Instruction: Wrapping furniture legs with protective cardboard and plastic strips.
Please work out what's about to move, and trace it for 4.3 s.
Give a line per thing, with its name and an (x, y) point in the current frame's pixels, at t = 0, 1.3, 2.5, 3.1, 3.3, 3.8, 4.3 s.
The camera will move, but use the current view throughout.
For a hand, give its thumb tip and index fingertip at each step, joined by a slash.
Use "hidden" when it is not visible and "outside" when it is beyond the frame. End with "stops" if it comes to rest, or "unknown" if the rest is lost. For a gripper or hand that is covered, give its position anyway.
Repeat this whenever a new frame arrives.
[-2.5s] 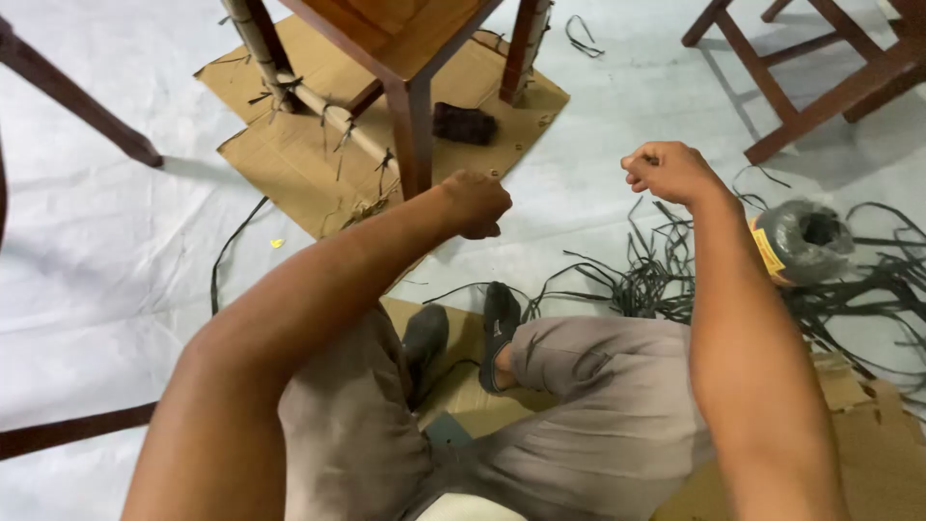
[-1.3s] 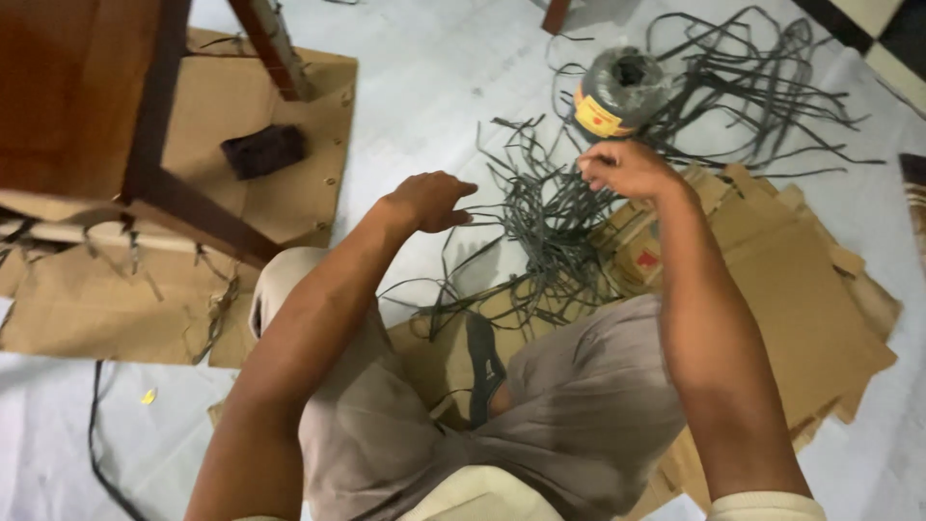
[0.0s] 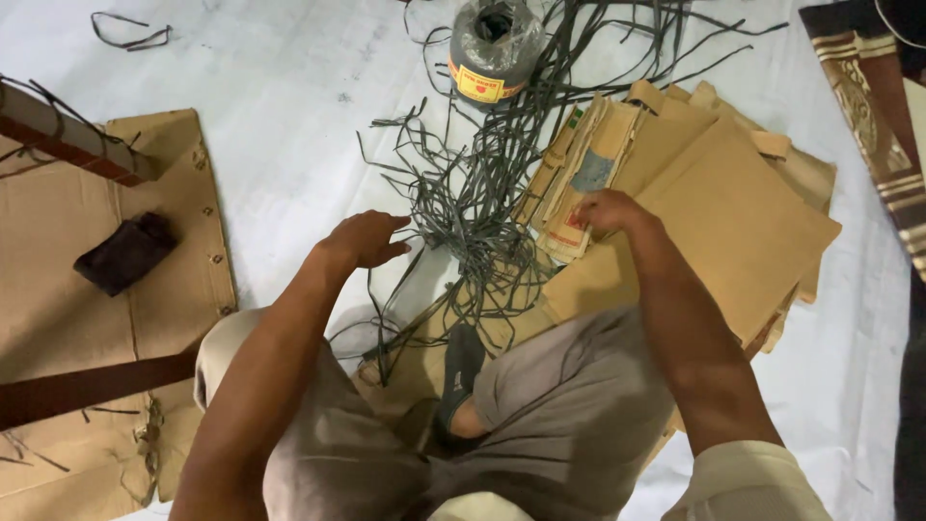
folded cardboard sleeve: (590, 179) (552, 145) outside outside (5, 383) outside outside
left hand: (405, 247)/(409, 220) (389, 244)/(392, 214) outside (100, 365)/(38, 370) (105, 376)/(86, 373) (60, 409)/(54, 410) (55, 430)/(44, 424)
right hand: (577, 216)/(576, 217) (546, 117)/(554, 118) (154, 285)/(138, 275) (3, 394)/outside (21, 387)/outside outside outside

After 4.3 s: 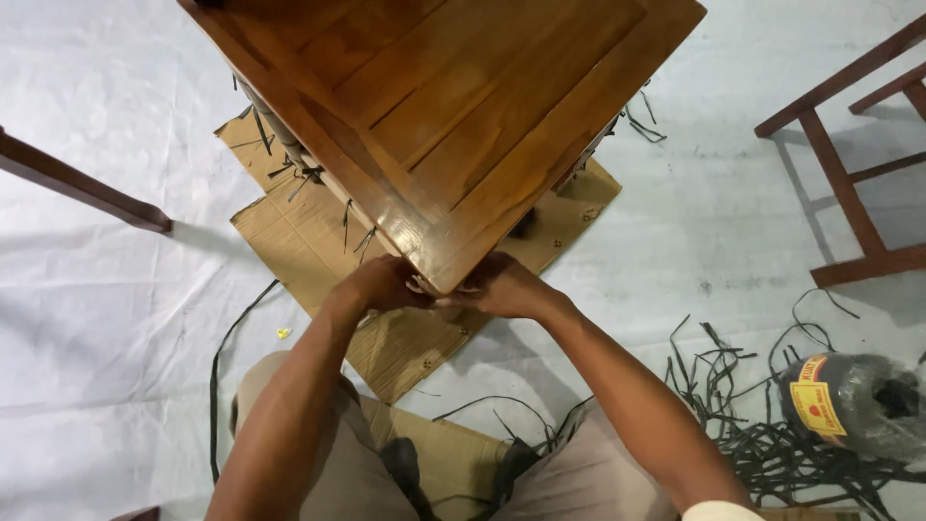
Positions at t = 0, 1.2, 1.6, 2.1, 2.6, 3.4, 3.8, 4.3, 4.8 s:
folded cardboard sleeve: (433, 295) (497, 311) stops
left hand: (431, 307)/(418, 281) (522, 381)/(515, 350) (564, 432)/(554, 403) (592, 448)/(603, 422) (583, 436)/(594, 408) (576, 433)/(585, 405) (583, 435)/(592, 408) (582, 437)/(592, 410) (605, 436)/(609, 411)
right hand: (443, 307)/(444, 275) (484, 349)/(513, 286) (559, 371)/(564, 354) (586, 446)/(587, 445) (634, 442)/(647, 441) (603, 423)/(614, 421) (657, 437)/(656, 428) (663, 474)/(675, 471) (663, 436)/(668, 427)

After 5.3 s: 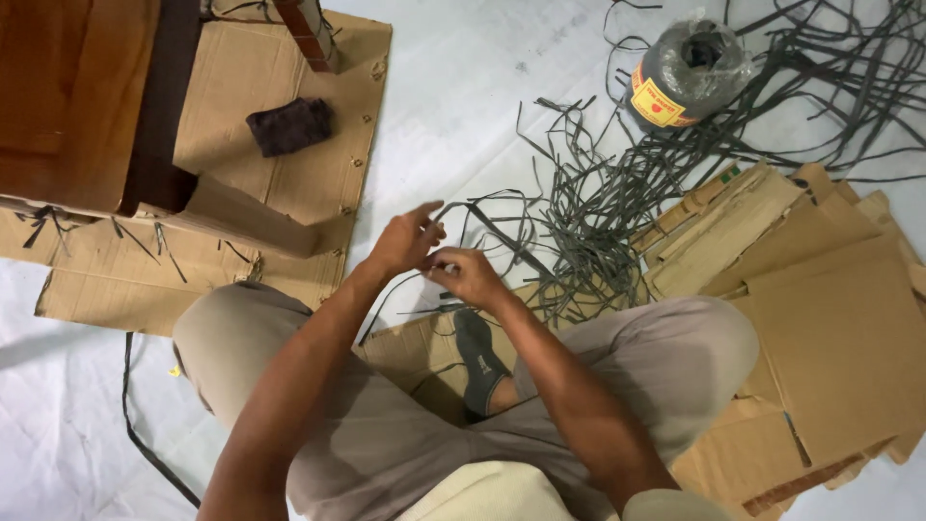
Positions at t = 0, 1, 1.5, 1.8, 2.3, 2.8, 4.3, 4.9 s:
long black plastic strip: (480, 217) (516, 163) (414, 180) stops
short black plastic strip: hidden hidden hidden hidden hidden (535, 201) (520, 207) (556, 209)
left hand: (437, 226)/(441, 204) (436, 293)/(442, 268) (452, 264)/(446, 240) (454, 265)/(450, 241) (455, 265)/(453, 242) (454, 263)/(454, 239) (452, 246)/(451, 228) (450, 246)/(449, 227)
right hand: (426, 275)/(425, 270) (509, 189)/(506, 168) (479, 232)/(480, 235) (547, 239)/(554, 232) (545, 247)/(547, 241) (545, 221)/(543, 213) (518, 213)/(519, 212) (548, 203)/(557, 203)

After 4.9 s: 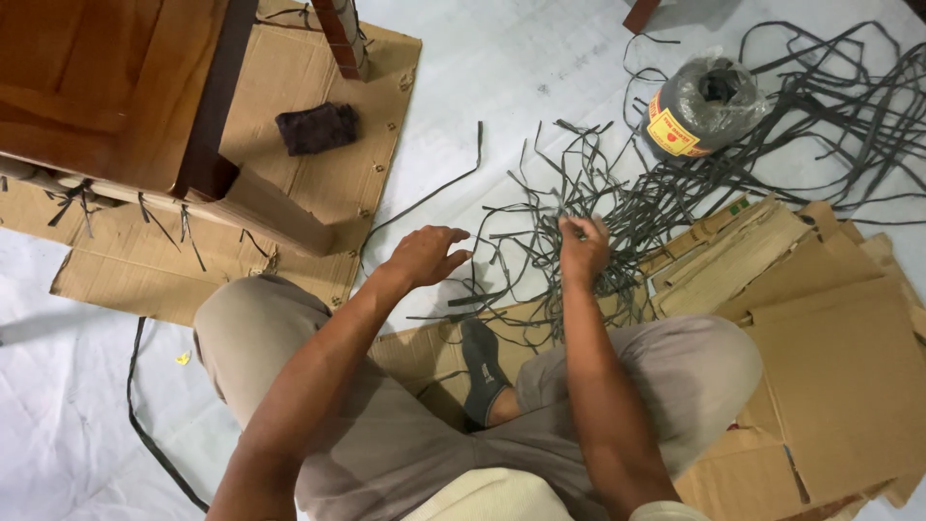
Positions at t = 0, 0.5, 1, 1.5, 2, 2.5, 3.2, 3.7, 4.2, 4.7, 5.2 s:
folded cardboard sleeve: (275, 213) (275, 213) (275, 213) (251, 222) (258, 242) (237, 231) (233, 233) (240, 259) (237, 242) (219, 241) (180, 243)
short black plastic strip: (570, 226) (425, 209) (349, 219) (300, 139) (251, 196) (247, 201) (239, 221) (213, 238) (221, 240) (222, 238) (238, 243)
left hand: (467, 256)/(466, 236) (410, 190)/(416, 206) (332, 224)/(330, 222) (233, 228)/(150, 212) (263, 230)/(201, 217) (245, 228)/(185, 189) (260, 229)/(160, 191) (205, 258)/(182, 230) (215, 253)/(207, 249) (223, 245)/(223, 243) (236, 250)/(235, 255)
right hand: (563, 219)/(572, 220) (446, 230)/(446, 230) (363, 212)/(371, 221) (301, 147)/(299, 143) (238, 218)/(226, 198) (238, 222)/(226, 196) (212, 252)/(196, 206) (226, 246)/(210, 217) (228, 237)/(244, 224) (218, 241)/(214, 207) (240, 233)/(231, 210)

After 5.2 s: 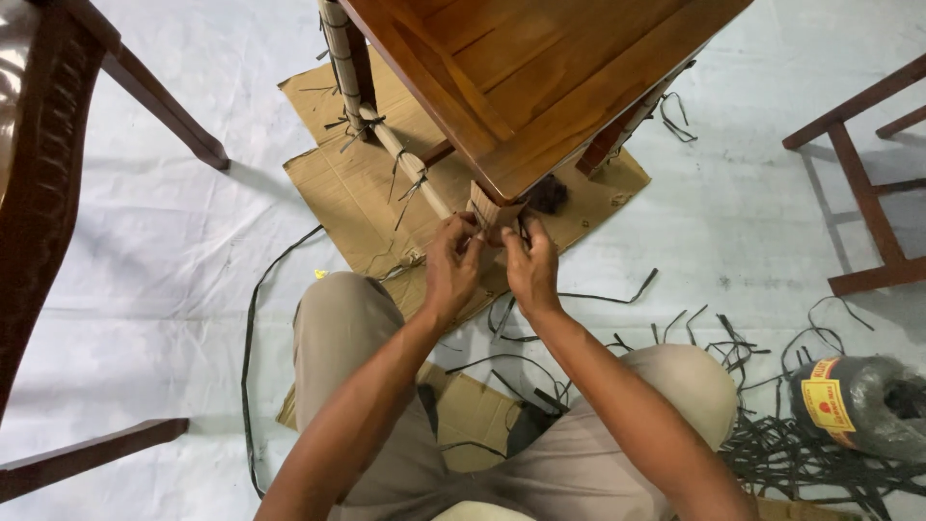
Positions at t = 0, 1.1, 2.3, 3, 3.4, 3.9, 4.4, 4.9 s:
short black plastic strip: (489, 232) (488, 225) (483, 223) (482, 220) (482, 225) (478, 217) (476, 210) (471, 206)
left hand: (481, 234)/(477, 237) (486, 245)/(488, 238) (482, 238)/(472, 222) (475, 226)/(470, 224) (477, 232)/(472, 230) (461, 210)/(472, 219) stops
right hand: (503, 229)/(505, 207) (504, 219)/(501, 224) (489, 224)/(486, 225) (490, 224)/(490, 227) (492, 229)/(487, 219) (484, 227)/(487, 223) (484, 218)/(491, 224) (479, 216)/(487, 225)

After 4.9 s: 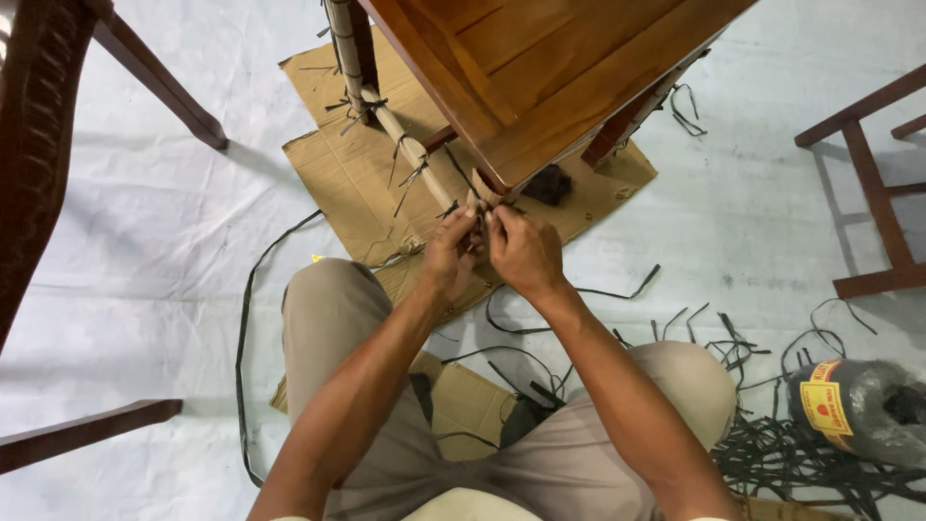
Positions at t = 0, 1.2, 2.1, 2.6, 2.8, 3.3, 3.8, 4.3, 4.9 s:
left hand: (470, 212)/(479, 210) (467, 216)/(473, 226) (465, 195)/(459, 205) (464, 203)/(470, 190) (460, 227)/(482, 201) (455, 234)/(485, 208) (476, 240)/(479, 230) (478, 215)/(477, 212) (486, 215)/(490, 200)
right hand: (487, 214)/(494, 223) (483, 226)/(493, 233) (507, 216)/(511, 215) (511, 215)/(510, 207) (512, 217)/(510, 209) (512, 222)/(504, 218) (497, 221)/(488, 216) (493, 226)/(486, 213) (500, 217)/(502, 207)

